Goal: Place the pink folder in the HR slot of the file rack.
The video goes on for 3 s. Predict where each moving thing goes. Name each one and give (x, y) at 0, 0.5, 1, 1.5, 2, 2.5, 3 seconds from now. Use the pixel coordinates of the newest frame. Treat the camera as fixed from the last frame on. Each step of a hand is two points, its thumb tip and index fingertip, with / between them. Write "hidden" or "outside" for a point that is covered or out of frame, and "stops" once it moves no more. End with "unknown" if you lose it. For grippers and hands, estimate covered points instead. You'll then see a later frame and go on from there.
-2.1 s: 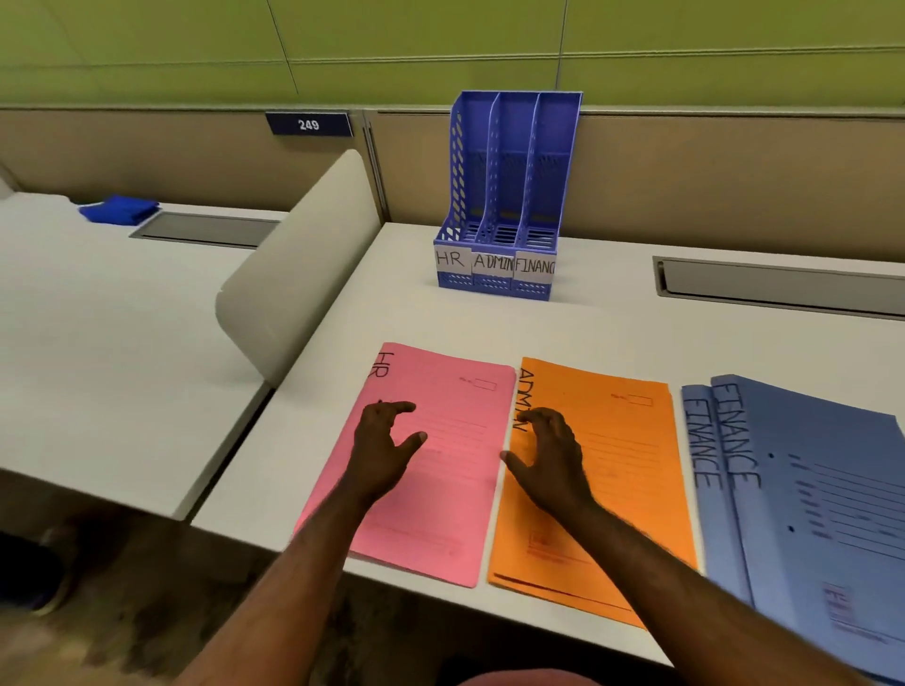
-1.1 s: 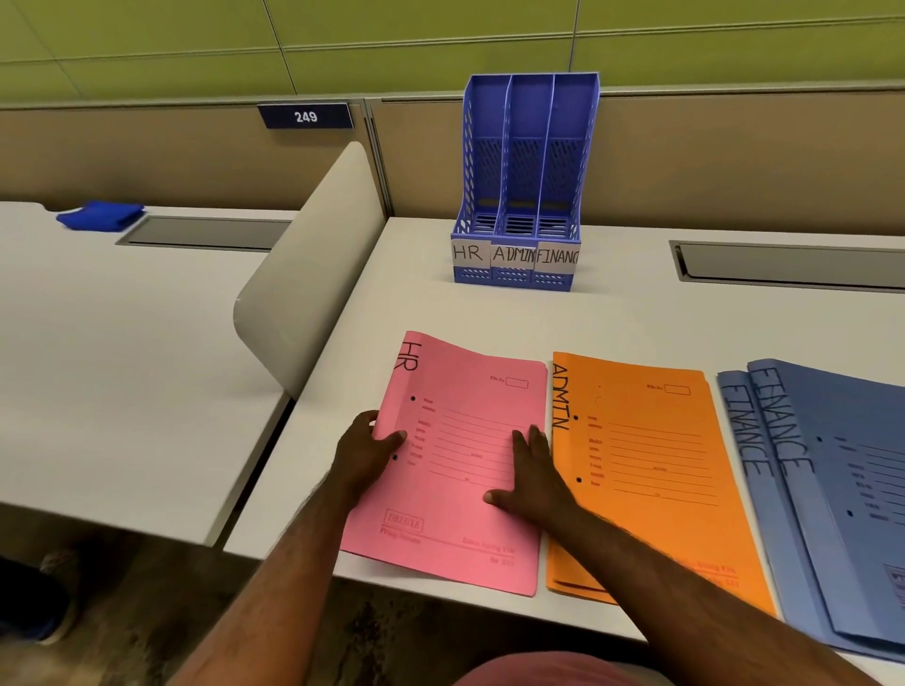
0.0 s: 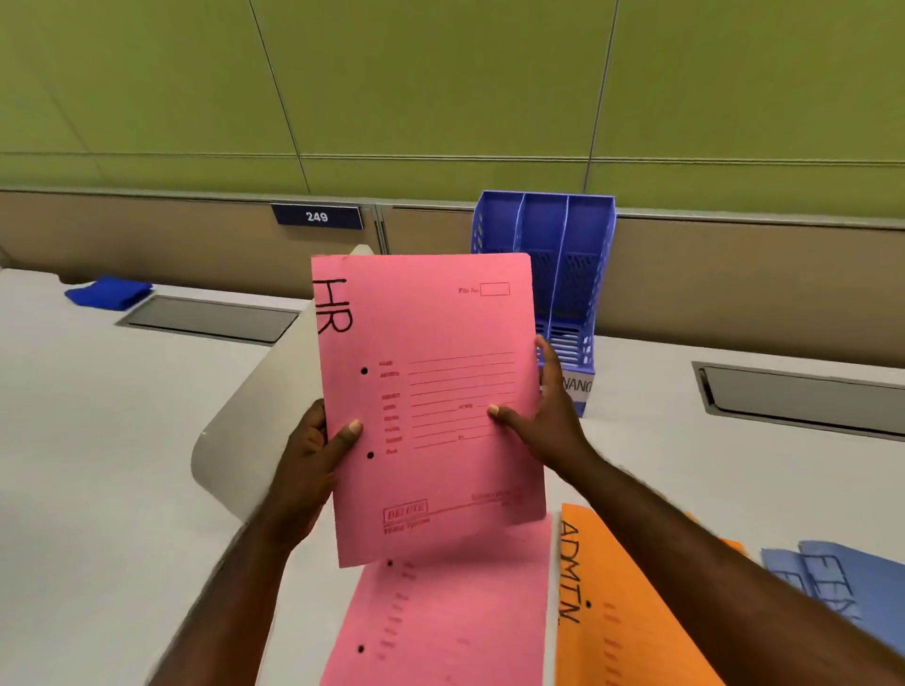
pink HR folder: (430, 403) (397, 238) (400, 154) (447, 179) (465, 226) (474, 256) (463, 259)
left hand: (356, 421)/(361, 398) (341, 295)/(347, 270) (379, 236)/(377, 207) (438, 245)/(439, 221) (460, 278)/(459, 255) (465, 318)/(464, 299) (438, 334)/(437, 309)
right hand: (488, 410)/(536, 338) (457, 245)/(504, 170) (421, 136)/(475, 74) (429, 152)/(474, 68) (438, 202)/(469, 135) (445, 261)/(470, 201) (458, 310)/(500, 248)

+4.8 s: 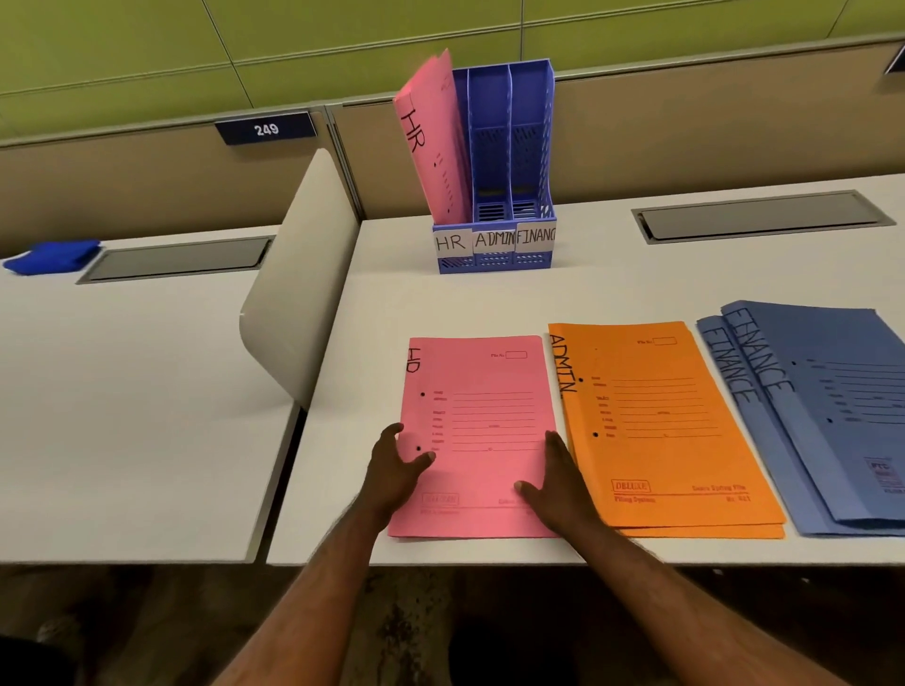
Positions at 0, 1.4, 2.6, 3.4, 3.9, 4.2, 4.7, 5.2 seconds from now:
pink HR folder: (475, 433) (441, 194) (386, 2) (431, 83) (440, 129) (441, 143) stops
left hand: (431, 453)/(402, 424) (370, 204)/(376, 191) (390, 64)/(382, 27) (441, 135)/(429, 115) (444, 172)/(438, 152) (436, 177)/(434, 156) (424, 221)/(413, 198) (494, 369)/(493, 345)
right hand: (515, 480)/(552, 428) (492, 181)/(510, 161) (411, 5)/outside (441, 86)/outside (449, 133)/(423, 42) (431, 160)/(424, 76) (471, 235)/(493, 177) (582, 384)/(592, 353)

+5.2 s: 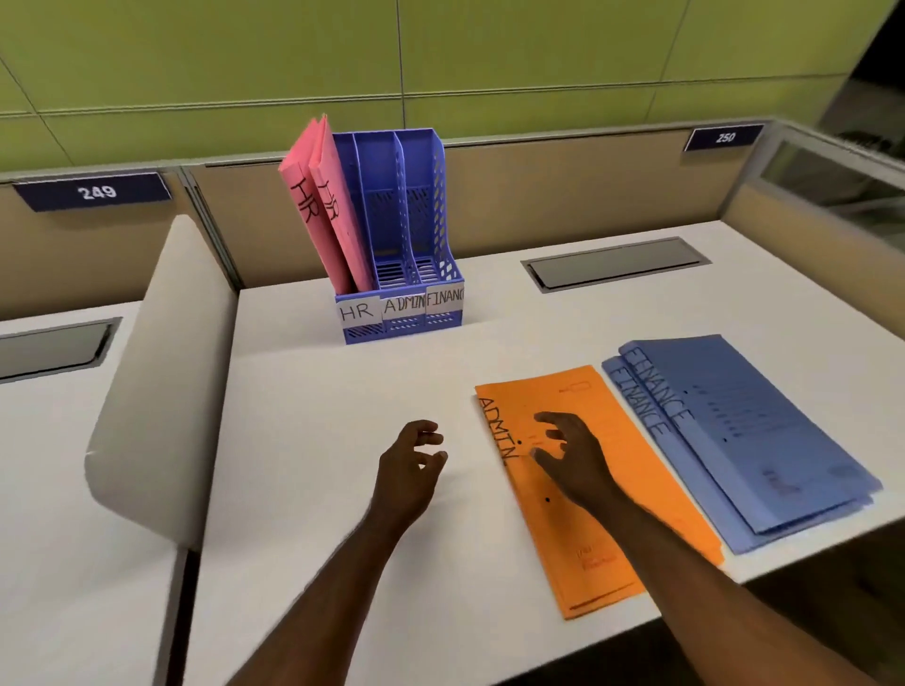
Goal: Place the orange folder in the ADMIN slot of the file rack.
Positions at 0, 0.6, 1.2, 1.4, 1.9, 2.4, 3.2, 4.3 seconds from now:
orange ADMIN folder: (587, 481) (587, 481) (593, 477) (590, 470) (578, 432) (480, 339) (326, 100) (294, 35)
left hand: (442, 457)/(437, 429) (549, 492)/(526, 454) (582, 462)/(523, 439) (554, 450)/(540, 439) (528, 429)/(511, 418) (417, 335)/(410, 316) (320, 167)/(309, 124) (337, 117)/(318, 73)
right hand: (532, 453)/(534, 419) (640, 478)/(656, 439) (626, 490)/(648, 439) (625, 489)/(646, 437) (612, 420)/(644, 374) (518, 311)/(546, 270) (382, 93)/(416, 15) (345, 61)/outside

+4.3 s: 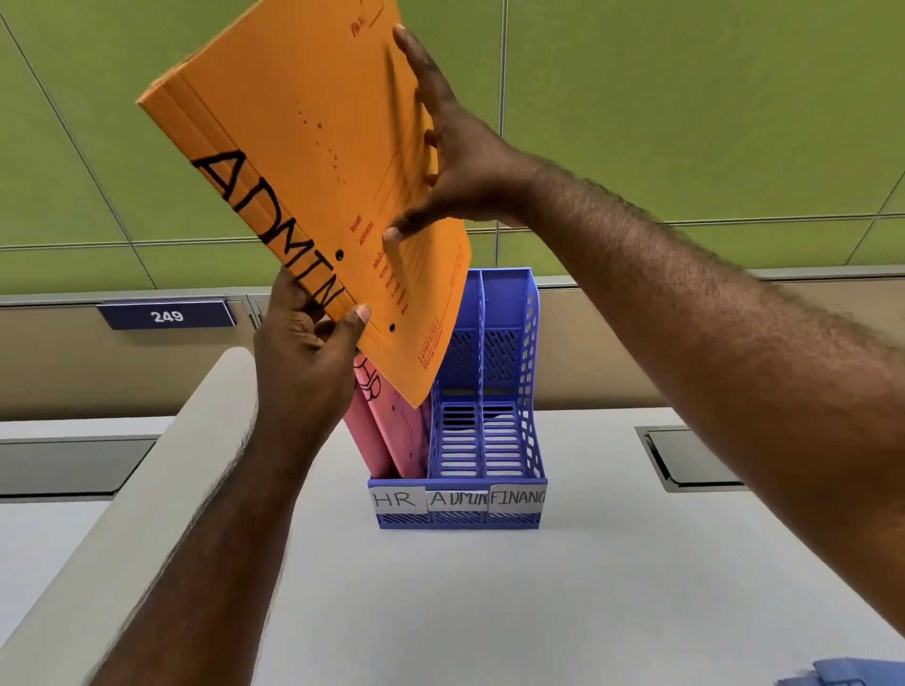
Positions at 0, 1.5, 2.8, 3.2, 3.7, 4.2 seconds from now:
orange ADMIN folder: (339, 191) (442, 367) (459, 438) stops
left hand: (363, 307)/(338, 256) (431, 441)/(432, 434) outside outside outside outside
right hand: (392, 228)/(422, 49) (428, 404)/(433, 291) outside outside outside outside

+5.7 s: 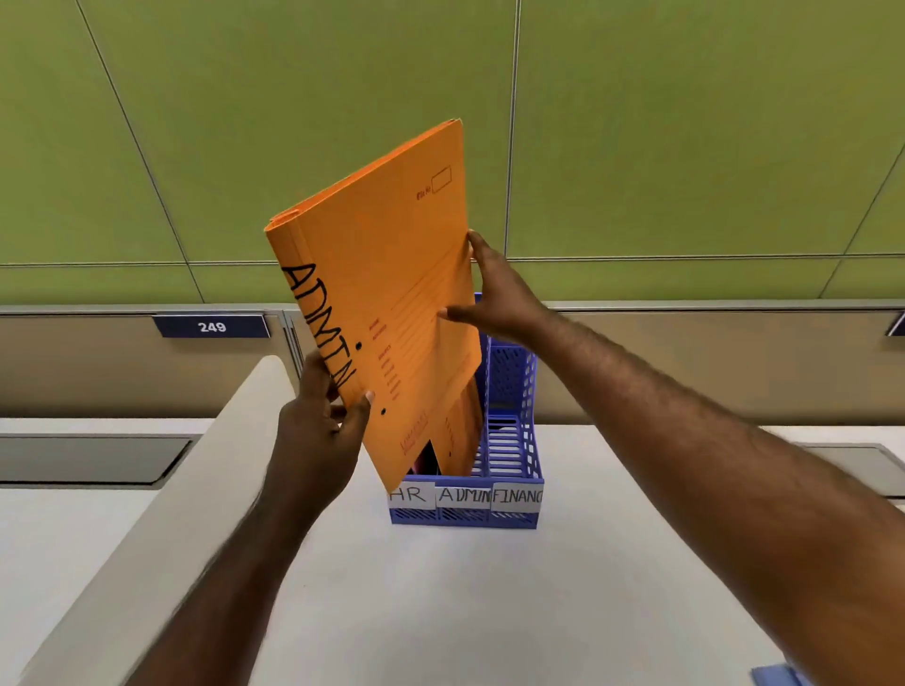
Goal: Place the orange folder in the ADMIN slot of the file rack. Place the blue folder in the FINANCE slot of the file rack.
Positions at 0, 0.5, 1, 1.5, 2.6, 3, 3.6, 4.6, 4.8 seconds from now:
orange ADMIN folder: (392, 297) (431, 292) (451, 339) (455, 377) (445, 378) stops
left hand: (367, 391)/(347, 352) (428, 366)/(400, 322) (454, 401)/(428, 362) (454, 436)/(438, 397) outside/(518, 666) outside outside outside outside
right hand: (439, 315)/(476, 231) (434, 318)/(465, 187) (450, 367)/(456, 245) (448, 409)/(448, 312) outside outside outside outside outside

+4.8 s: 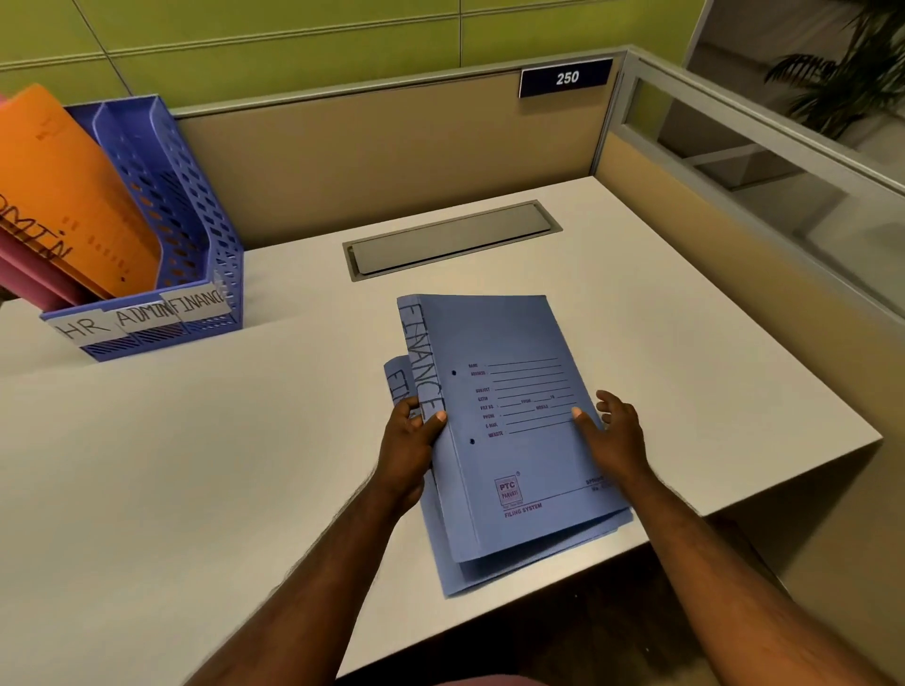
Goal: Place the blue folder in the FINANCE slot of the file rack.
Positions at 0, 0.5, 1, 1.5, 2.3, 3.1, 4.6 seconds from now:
blue FINANCE folder: (506, 417) (389, 381) (205, 306) outside outside (14, 91) (114, 190)
left hand: (443, 411)/(433, 398) (293, 379)/(303, 366) (102, 324)/(111, 304) outside outside (61, 163)/(28, 150) (126, 284)/(75, 262)
right hand: (575, 410)/(597, 393) (461, 360)/(470, 351) (293, 287)/(309, 267) (105, 163)/(147, 120) (29, 58)/outside (29, 67)/outside (164, 260)/(142, 180)

